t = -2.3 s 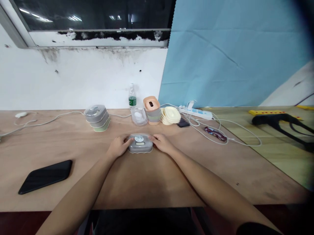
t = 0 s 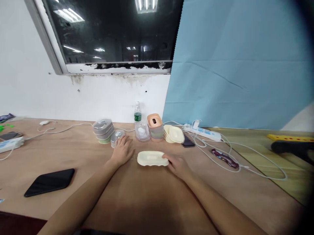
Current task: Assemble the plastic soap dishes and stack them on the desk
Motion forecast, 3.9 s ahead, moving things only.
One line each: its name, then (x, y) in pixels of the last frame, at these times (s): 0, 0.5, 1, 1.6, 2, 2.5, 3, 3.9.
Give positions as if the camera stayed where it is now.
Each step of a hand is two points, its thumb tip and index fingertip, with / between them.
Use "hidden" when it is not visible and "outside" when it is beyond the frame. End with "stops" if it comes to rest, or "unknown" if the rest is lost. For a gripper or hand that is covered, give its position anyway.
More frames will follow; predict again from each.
cream soap dish base: (153, 159) (153, 162) (153, 161) (152, 166) (152, 166) hidden hidden hidden
peach slotted soap tray: (155, 120) (154, 121) (144, 125) (151, 150) (150, 159) stops
clear soap dish lid: (142, 131) (142, 131) (142, 131) (142, 131) (142, 131) (142, 131) (141, 131) (151, 155)
left hand: (134, 150)/(133, 140) (156, 132)/(154, 130) (147, 138)/(143, 134) (143, 149)/(141, 141) (142, 155)/(141, 156) (142, 140)/(140, 132) (140, 133)/(139, 131) (144, 154)/(142, 152)
right hand: (167, 161)/(162, 157) (159, 168)/(159, 164) (160, 161)/(158, 154) (162, 152)/(164, 157) (159, 157)/(167, 167) (159, 158)/(166, 167) (159, 158)/(165, 166) (161, 152)/(166, 161)

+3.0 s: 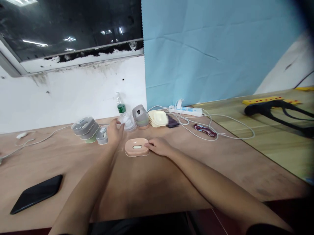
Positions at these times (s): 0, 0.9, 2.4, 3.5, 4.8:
peach slotted soap tray: (137, 147) (138, 146) (102, 130) (100, 133) (100, 133)
clear soap dish lid: (125, 121) (138, 142) (101, 127) (99, 129) (99, 129)
cream soap dish base: (159, 117) (159, 117) (159, 117) (147, 120) (126, 155)
left hand: (123, 125)/(121, 123) (129, 143)/(128, 142) (108, 133)/(93, 129) (123, 143)/(127, 142) (126, 148)/(126, 145)
right hand: (144, 144)/(152, 149) (145, 138)/(152, 145) (148, 140)/(151, 144) (153, 133)/(154, 128) (141, 123)/(142, 116)

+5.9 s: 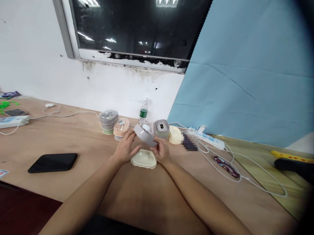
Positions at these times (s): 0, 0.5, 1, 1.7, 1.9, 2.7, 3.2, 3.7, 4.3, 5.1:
grey slotted soap tray: (145, 135) (147, 144) (147, 152) (144, 157) (143, 156) (143, 157) (143, 156) (145, 154) (127, 128) (120, 122)
clear soap dish lid: (146, 125) (146, 125) (146, 125) (146, 125) (145, 129) (144, 147) (143, 152) (145, 150) (127, 124) (120, 118)
left hand: (139, 146)/(138, 132) (137, 146)/(137, 133) (140, 147)/(137, 146) (137, 148)/(135, 150) (137, 148)/(134, 149) (140, 144)/(136, 133) (140, 149)/(133, 147) (140, 166)/(144, 144) (127, 137)/(119, 121) (122, 129)/(110, 119)
right hand: (151, 148)/(152, 141) (153, 146)/(155, 139) (154, 144)/(157, 152) (147, 138)/(147, 133) (148, 138)/(150, 135) (155, 148)/(156, 141) (150, 148)/(148, 148) (155, 140)/(155, 141) (160, 137)/(158, 139) (160, 137)/(156, 139)

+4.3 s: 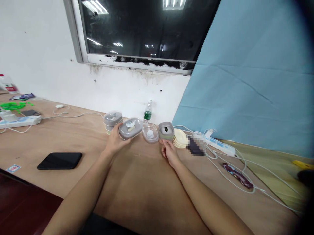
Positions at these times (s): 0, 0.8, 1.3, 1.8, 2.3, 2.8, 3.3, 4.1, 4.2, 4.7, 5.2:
grey slotted soap tray: (130, 129) (124, 124) stops
clear soap dish lid: (130, 126) (124, 120) stops
cream soap dish base: (181, 137) (181, 137) (181, 137) (180, 135) (182, 135) (144, 152) (142, 161) stops
clear soap dish lid: (151, 133) (151, 133) (151, 133) (151, 133) (151, 133) (151, 133) (150, 132) (145, 141) (145, 141) (144, 141) (142, 137)
left hand: (131, 139)/(122, 123) (126, 131)/(115, 120) (125, 130)/(116, 121) (143, 150)/(145, 144) (143, 153)/(143, 148) (133, 136)/(136, 137) (139, 151)/(142, 151) (141, 145)/(137, 131) (141, 144)/(137, 132) (138, 141)/(136, 135) (138, 141)/(137, 135)
right hand: (164, 140)/(162, 141) (164, 140)/(160, 141) (163, 138)/(167, 131) (179, 138)/(184, 134) (181, 137)/(183, 137) (151, 159)/(151, 155) (154, 143)/(154, 136) (153, 148)/(155, 143) (154, 147)/(155, 142) (154, 146)/(154, 143) (162, 140)/(166, 133)

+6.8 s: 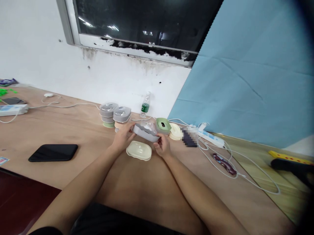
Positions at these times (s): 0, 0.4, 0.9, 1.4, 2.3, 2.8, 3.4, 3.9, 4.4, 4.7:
clear soap dish lid: (150, 125) (150, 125) (150, 125) (146, 127) (146, 128) (142, 128) (141, 137) (141, 141) stops
grey slotted soap tray: (146, 134) (143, 143) (139, 151) (140, 148) stops
left hand: (135, 133)/(135, 123) (136, 136)/(135, 135) (135, 142)/(132, 145) (135, 140)/(134, 141) (135, 136)/(132, 128) (136, 133)/(134, 127) (135, 133)/(129, 142) (136, 137)/(129, 145) (136, 137)/(130, 142) (137, 141)/(139, 137)
right hand: (153, 143)/(154, 137) (152, 141)/(157, 147) (146, 145)/(154, 149) (148, 138)/(150, 131) (151, 140)/(154, 136) (154, 135)/(153, 133) (155, 138)/(157, 148) (149, 144)/(157, 151) (149, 143)/(156, 150) (150, 138)/(152, 145)

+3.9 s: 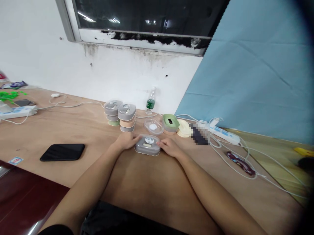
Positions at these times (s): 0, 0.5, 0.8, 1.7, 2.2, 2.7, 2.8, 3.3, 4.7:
clear soap dish lid: (148, 142) (148, 141) (147, 142) (141, 131) (140, 133) (137, 134) (137, 134) (115, 136) (113, 134)
grey slotted soap tray: (148, 146) (147, 146) (146, 146) (141, 135) (140, 137) (138, 138) (138, 138) (115, 141) (112, 138)
cream soap dish base: (184, 128) (184, 128) (184, 128) (184, 128) (184, 128) (184, 128) (184, 127) (184, 127) (149, 131)
left hand: (142, 136)/(135, 144) (142, 136)/(136, 141) (143, 139)/(146, 136) (144, 136)/(140, 133) (141, 138)/(140, 134) (138, 138)/(135, 134) (137, 138)/(135, 133) (136, 137)/(135, 133) (139, 135)/(140, 125)
right hand: (156, 142)/(165, 150) (156, 141)/(163, 149) (157, 136)/(159, 144) (176, 129)/(177, 127) (172, 130)/(172, 129) (189, 129)/(189, 127) (188, 130)/(189, 127) (182, 131)/(183, 131) (161, 141)/(159, 135)

